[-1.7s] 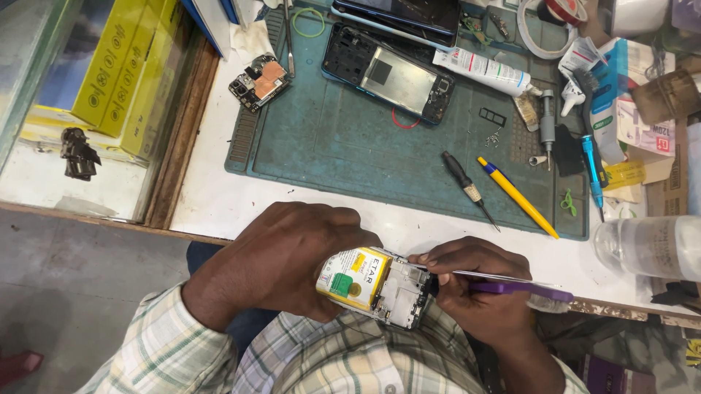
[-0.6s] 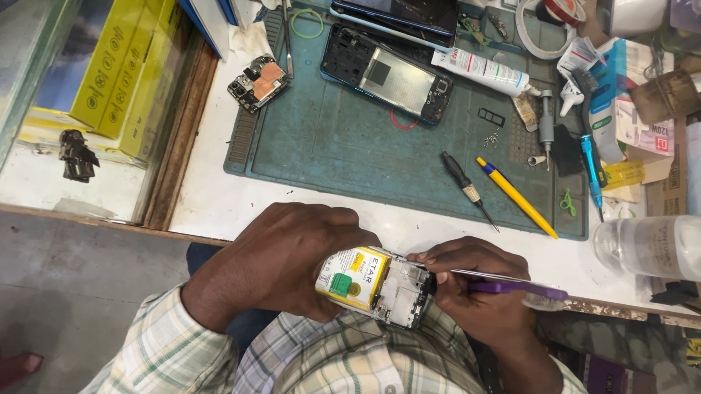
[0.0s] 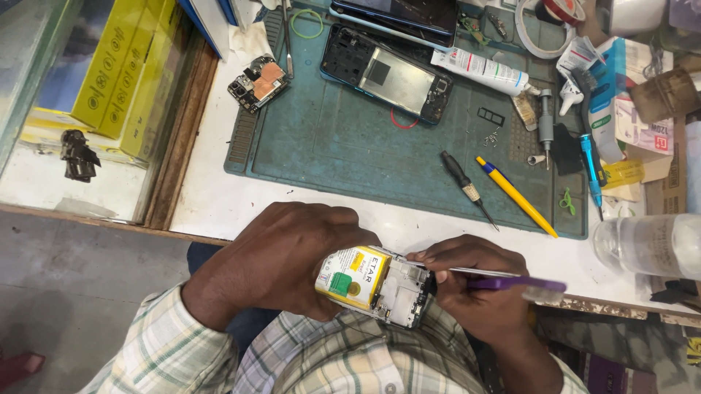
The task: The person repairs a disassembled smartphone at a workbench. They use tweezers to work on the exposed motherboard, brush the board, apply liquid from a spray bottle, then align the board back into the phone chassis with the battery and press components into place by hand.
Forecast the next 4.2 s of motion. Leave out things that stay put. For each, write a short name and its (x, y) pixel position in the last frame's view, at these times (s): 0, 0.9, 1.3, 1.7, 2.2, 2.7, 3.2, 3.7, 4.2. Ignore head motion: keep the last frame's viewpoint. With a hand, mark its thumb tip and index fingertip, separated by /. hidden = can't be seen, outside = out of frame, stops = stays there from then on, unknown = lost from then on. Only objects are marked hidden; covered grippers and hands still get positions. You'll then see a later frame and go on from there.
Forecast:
open phone chassis with yellow battery: (370, 285) (368, 287) (369, 287) (369, 288) (368, 287) (372, 285) (333, 318) (326, 314) (345, 314)
purple toothbrush: (504, 283) (474, 226) (459, 237) (470, 226) (473, 216) (419, 152) (389, 140) stops
perforated metal tweezers: (478, 271) (446, 171) (449, 178) stops
left hand: (328, 313)/(372, 251) (324, 318)/(373, 254) (323, 320)/(372, 254) (321, 323)/(371, 256) (321, 321)/(371, 257) (340, 324)/(376, 250) (337, 383)/(336, 289) (339, 378)/(339, 297) (356, 369)/(356, 291)
right hand: (433, 270)/(434, 263) (462, 229)/(464, 221) (445, 254)/(458, 240) (450, 249)/(462, 234) (455, 238)/(465, 225) (421, 170)/(416, 149) (305, 127)/(290, 107) (284, 102)/(249, 63) (278, 108)/(264, 69)

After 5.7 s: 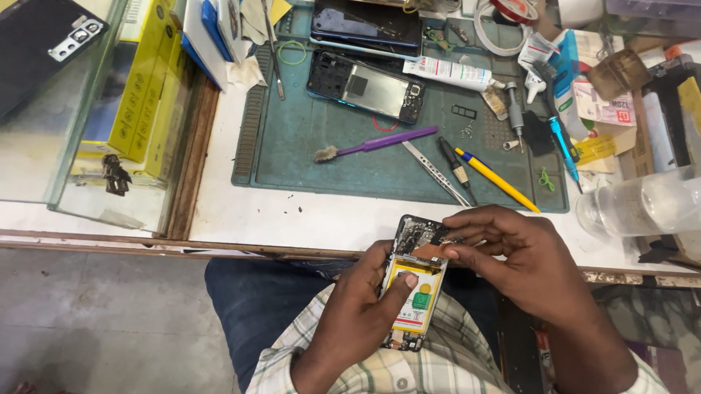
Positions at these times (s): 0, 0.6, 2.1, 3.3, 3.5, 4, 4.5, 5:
open phone chassis with yellow battery: (413, 285) (414, 286) (411, 288) (414, 294) stops
phone motherboard with copper foil: (424, 240) (425, 243) (421, 250) (425, 256) stops
left hand: (413, 277)/(412, 252) (413, 276)/(417, 258) (389, 260)/(410, 273) (394, 263)/(412, 278) (395, 265)/(417, 277) (397, 264)/(418, 264) (394, 261)/(415, 269) (395, 264)/(412, 281)
right hand: (459, 252)/(452, 223) (464, 259)/(457, 233) (443, 274)/(454, 227) (464, 269)/(459, 254) (470, 269)/(461, 257) (472, 267)/(458, 253) (466, 263)/(462, 238) (454, 264)/(446, 246)

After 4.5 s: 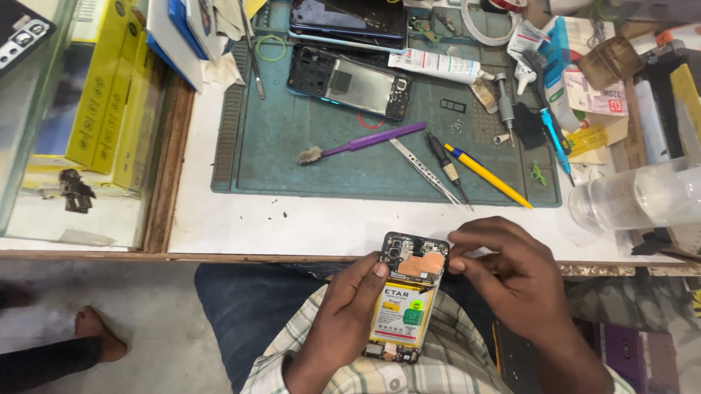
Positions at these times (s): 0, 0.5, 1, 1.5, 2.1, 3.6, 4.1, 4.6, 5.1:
open phone chassis with yellow battery: (404, 298) (406, 302) (405, 302) (398, 299) (375, 281) (378, 285) (384, 289) stops
phone motherboard with copper foil: (415, 257) (416, 260) (416, 261) (406, 259) (371, 236) (376, 244) (383, 249) stops
left hand: (385, 265)/(407, 271) (385, 268)/(404, 283) (385, 269)/(404, 285) (392, 270)/(408, 269) (362, 250)/(378, 243) (366, 257)/(382, 248) (375, 262)/(390, 260) stops
right hand: (459, 264)/(454, 237) (447, 264)/(438, 245) (440, 265)/(432, 247) (463, 253)/(444, 241) (418, 333)/(410, 317) (414, 297)/(410, 286) (419, 283)/(416, 273) (420, 276)/(419, 260) (419, 271)/(422, 247)

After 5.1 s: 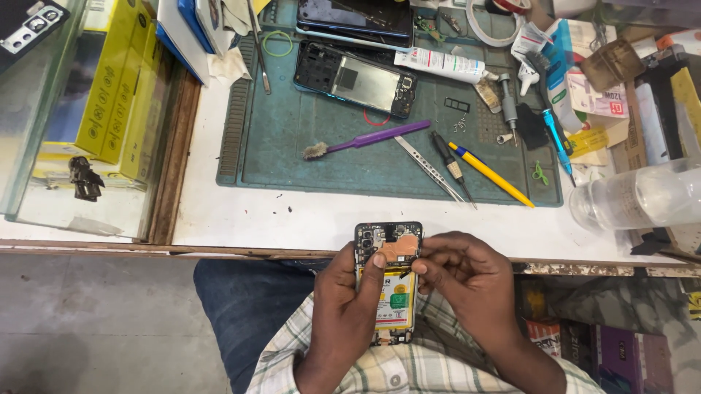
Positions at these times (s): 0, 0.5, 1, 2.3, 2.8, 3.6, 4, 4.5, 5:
open phone chassis with yellow battery: (389, 285) (390, 284) (392, 286) (393, 291) (402, 297) (415, 306) (414, 305) (415, 304) (409, 302)
phone motherboard with copper foil: (389, 244) (390, 244) (393, 245) (394, 250) (408, 256) (424, 267) (423, 264) (423, 265) (419, 261)
left hand: (381, 256)/(394, 255) (382, 256)/(397, 254) (385, 257)/(400, 255) (381, 272)/(396, 262) (390, 279)/(399, 273) (409, 293)/(413, 279) (400, 279)/(405, 289) (398, 276)/(403, 292) (389, 271)/(407, 281)
right hand: (422, 268)/(424, 244) (422, 267)/(424, 240) (435, 261)/(432, 240) (432, 268)/(434, 242) (418, 263)/(424, 220) (419, 259)/(416, 253) (416, 255)/(415, 252) (428, 246)/(417, 247) (444, 245)/(426, 246)

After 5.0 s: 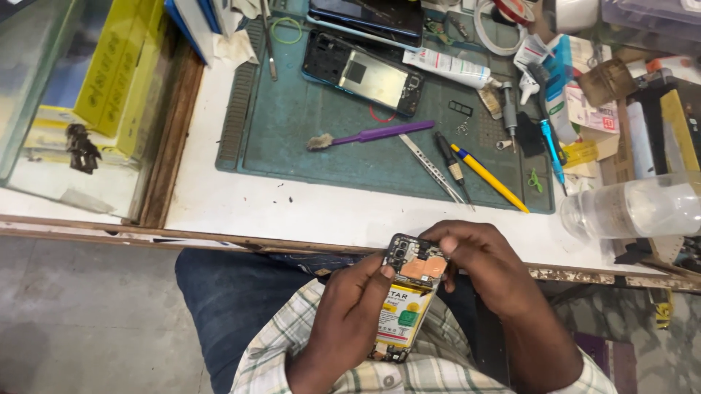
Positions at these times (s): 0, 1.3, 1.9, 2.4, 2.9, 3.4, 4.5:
left hand: (389, 267)/(405, 278) (406, 298)/(415, 274) (406, 289)/(416, 273) (399, 289)/(412, 277) (396, 282)/(407, 270) (396, 272)/(404, 270) (396, 274)/(403, 268)
right hand: (443, 244)/(423, 245) (422, 268)/(416, 258) (422, 272)/(417, 263) (412, 276)/(417, 267) (417, 271)/(410, 254) (429, 284)/(423, 245) (423, 286)/(418, 249)

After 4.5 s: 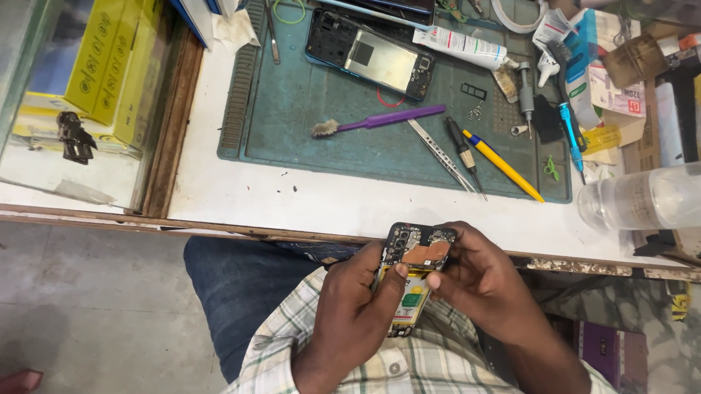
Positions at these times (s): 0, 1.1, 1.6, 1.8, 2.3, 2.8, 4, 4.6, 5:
open phone chassis with yellow battery: (411, 281) (417, 284) (419, 284) (418, 283) (422, 284) (420, 284) (422, 282) (414, 276) (391, 254)
phone motherboard with copper foil: (419, 247) (427, 254) (430, 253) (428, 253) (433, 255) (430, 255) (432, 256) (425, 244) (390, 206)
left hand: (404, 267)/(411, 261) (411, 276)/(409, 279) (413, 276)/(408, 284) (411, 276)/(404, 285) (414, 279)/(406, 288) (411, 278)/(404, 285) (413, 280)/(402, 288) (406, 266)/(400, 271) (381, 233)/(395, 217)
right hand: (431, 277)/(427, 239) (430, 277)/(429, 245) (433, 277)/(431, 245) (433, 277)/(428, 243) (438, 278)/(433, 246) (433, 277)/(430, 246) (433, 277)/(428, 246) (429, 268)/(426, 239) (428, 258)/(426, 212)

